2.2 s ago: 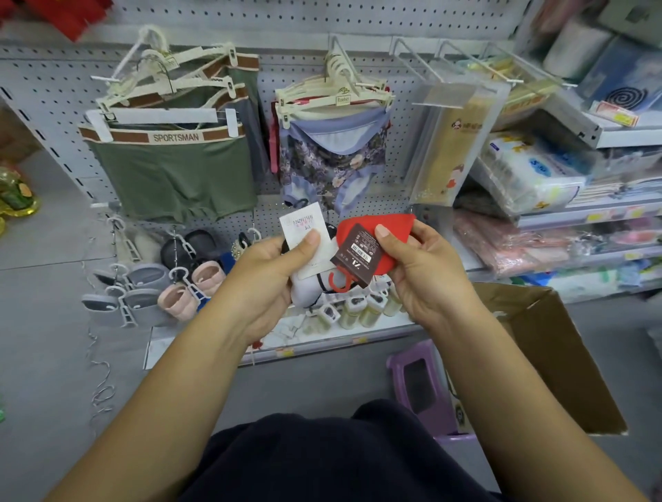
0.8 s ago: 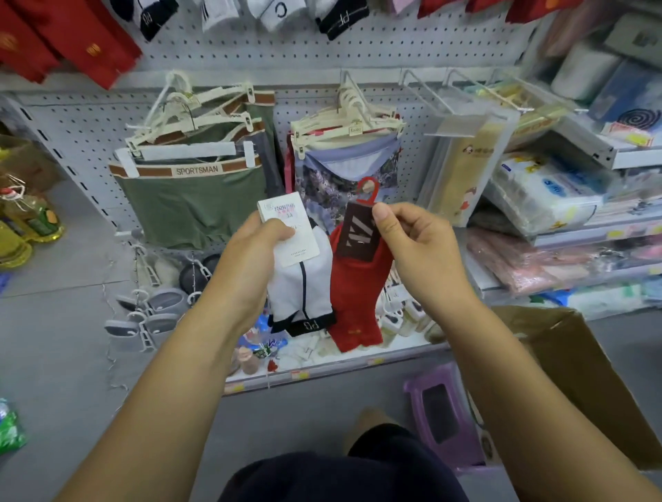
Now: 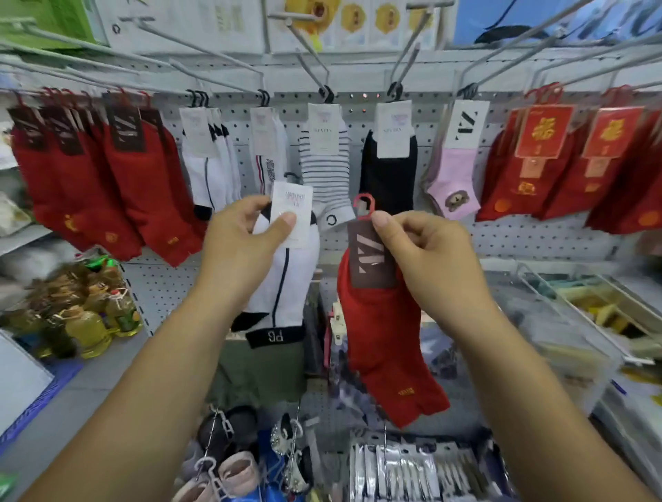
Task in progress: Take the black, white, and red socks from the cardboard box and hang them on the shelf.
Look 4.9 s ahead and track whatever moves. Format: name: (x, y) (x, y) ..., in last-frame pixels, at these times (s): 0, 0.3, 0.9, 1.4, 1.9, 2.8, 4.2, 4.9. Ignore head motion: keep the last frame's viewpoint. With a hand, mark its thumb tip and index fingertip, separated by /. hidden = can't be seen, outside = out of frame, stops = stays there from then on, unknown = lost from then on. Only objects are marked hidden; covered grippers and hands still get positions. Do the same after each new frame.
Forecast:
white socks with black trim: (281, 271) (231, 214) (189, 167) (167, 157) (167, 157) (167, 157) (167, 157) hidden
red socks with brown tag: (383, 321) (328, 279) (245, 238) (214, 237) (187, 277) (97, 198) (77, 179) hidden
left hand: (291, 213)/(289, 200) (227, 157)/(228, 142) (176, 122)/(183, 121) (174, 166)/(187, 177) (179, 259)/(196, 247) (57, 139)/(50, 141) (83, 260)/(97, 241) outside
right hand: (378, 210)/(375, 245) (315, 156)/(324, 202) (235, 136)/(246, 173) (226, 140)/(228, 175) (191, 169)/(201, 186) (95, 129)/(106, 108) (117, 276)/(142, 246) outside

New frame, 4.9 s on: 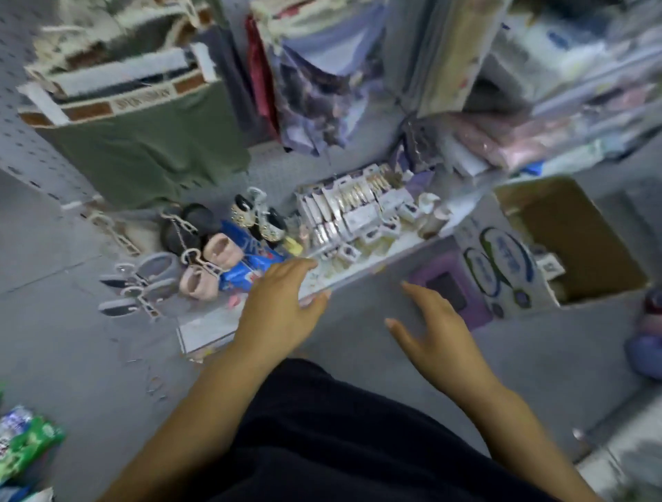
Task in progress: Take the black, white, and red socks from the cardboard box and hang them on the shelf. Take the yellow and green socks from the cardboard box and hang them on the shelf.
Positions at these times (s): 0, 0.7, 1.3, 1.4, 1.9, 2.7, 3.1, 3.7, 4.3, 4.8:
yellow bear socks: hidden (522, 270) (522, 270) (522, 270) (522, 270) (500, 235) (491, 250) (501, 235) (575, 171) (558, 173)
green bear socks: hidden (551, 267) (551, 267) (551, 267) (551, 267) (516, 218) (493, 227) (517, 238) (596, 189) (588, 178)
left hand: (327, 291)/(316, 265) (497, 226)/(492, 205) (518, 200)/(507, 182) (518, 203)/(504, 176) (517, 219)/(488, 191) (511, 212)/(488, 191) (512, 212)/(489, 191) (513, 208)/(490, 190) (565, 173)/(565, 172) (563, 158)/(552, 169)
right hand: (387, 320)/(402, 282) (569, 278)/(584, 273) (573, 248)/(573, 261) (563, 258)/(561, 263) (531, 259)/(526, 279) (520, 217)/(519, 221) (497, 232)/(492, 234) (526, 233)/(519, 237) (613, 179)/(597, 178) (621, 166)/(623, 164)

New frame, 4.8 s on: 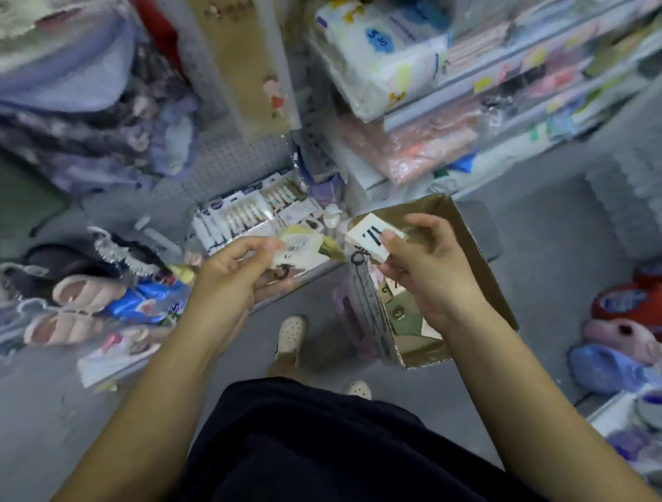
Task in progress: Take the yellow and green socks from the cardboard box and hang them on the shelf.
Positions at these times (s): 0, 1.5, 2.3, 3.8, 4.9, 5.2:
yellow bear socks: (303, 248) outside outside outside outside outside
green bear socks: (374, 238) outside outside hidden hidden hidden

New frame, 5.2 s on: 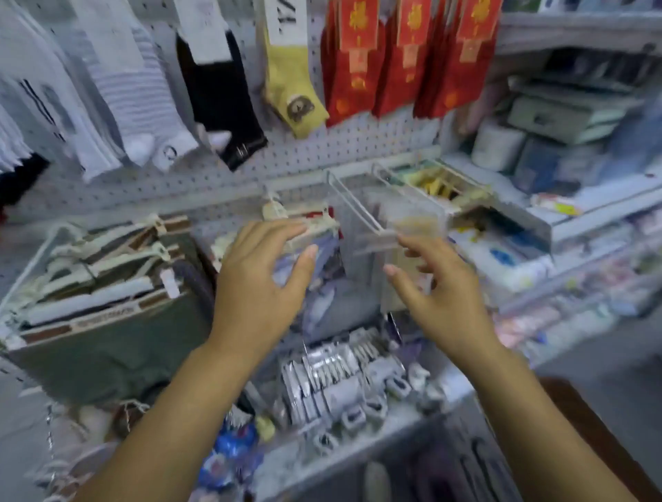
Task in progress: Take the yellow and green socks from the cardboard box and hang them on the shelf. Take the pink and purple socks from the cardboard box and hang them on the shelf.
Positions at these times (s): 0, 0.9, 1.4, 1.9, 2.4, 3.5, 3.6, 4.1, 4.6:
pink bear socks: hidden (481, 450) (481, 450) (481, 450) (481, 438) (485, 438) (456, 437) (322, 425) (262, 339)
purple bear socks: hidden (531, 472) (531, 472) (502, 459) (501, 454) (505, 478) (473, 480) (355, 471) (337, 345)
left hand: (309, 249)/(305, 230) (512, 453)/(491, 427) (510, 433)/(481, 452) (498, 434)/(489, 453) (498, 436)/(502, 454) (487, 455)/(487, 461) (458, 454)/(455, 459) (323, 449)/(326, 444) (256, 344)/(254, 322)
right hand: (389, 267)/(396, 238) outside (529, 468)/(531, 488) (499, 476)/(498, 479) (492, 467)/(495, 472) (513, 494)/outside (499, 499)/outside (342, 495)/(362, 453) (323, 340)/(337, 340)

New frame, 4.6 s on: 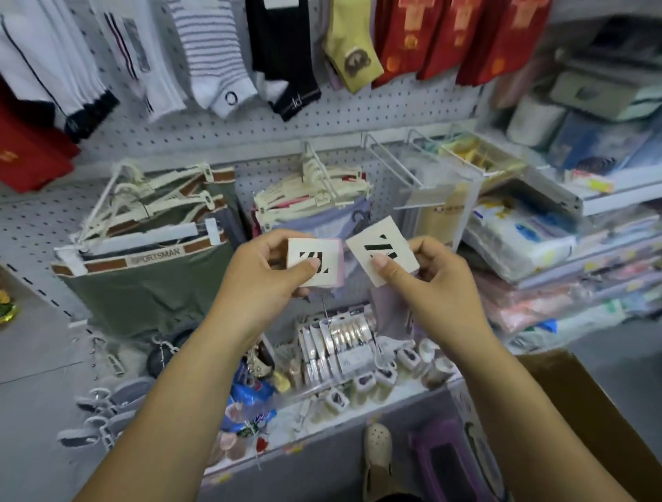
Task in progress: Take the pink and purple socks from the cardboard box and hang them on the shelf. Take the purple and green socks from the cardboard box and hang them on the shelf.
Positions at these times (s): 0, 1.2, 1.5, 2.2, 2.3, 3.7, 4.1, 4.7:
pink bear socks: (316, 263) (344, 45) (360, 44) (376, 1) (373, 4) (377, 52) hidden hidden
purple bear socks: (387, 267) (379, 7) outside hidden hidden hidden hidden hidden
green bear socks: (558, 494) (558, 494) (558, 494) (558, 494) (558, 494) (558, 494) (558, 494) (526, 470)
left hand: (315, 262)/(315, 242) outside outside outside outside (399, 280)/(394, 256) (463, 386)/(444, 365) (513, 373)/(476, 371)
right hand: (379, 257)/(388, 261) outside outside outside outside (469, 297)/(475, 278) (541, 452)/(541, 443) (543, 467)/(541, 459)

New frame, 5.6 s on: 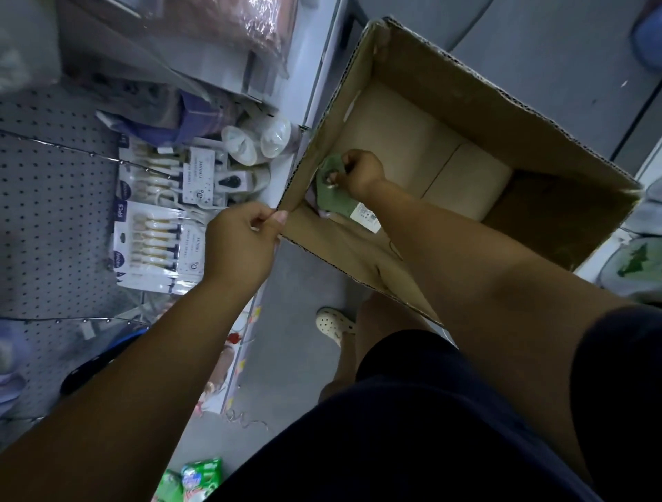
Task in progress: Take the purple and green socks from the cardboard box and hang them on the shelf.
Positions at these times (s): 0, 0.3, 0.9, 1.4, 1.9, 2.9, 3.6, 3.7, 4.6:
purple bear socks: (312, 197) (307, 258) outside outside outside outside outside outside hidden
green bear socks: (339, 193) (347, 195) (369, 363) outside outside outside outside outside hidden
left hand: (282, 210)/(284, 225) (271, 208)/(274, 220) (312, 378)/(346, 339) outside outside outside outside outside unknown
right hand: (339, 178)/(341, 174) (347, 187)/(354, 181) (390, 337)/(388, 319) outside outside outside outside outside unknown

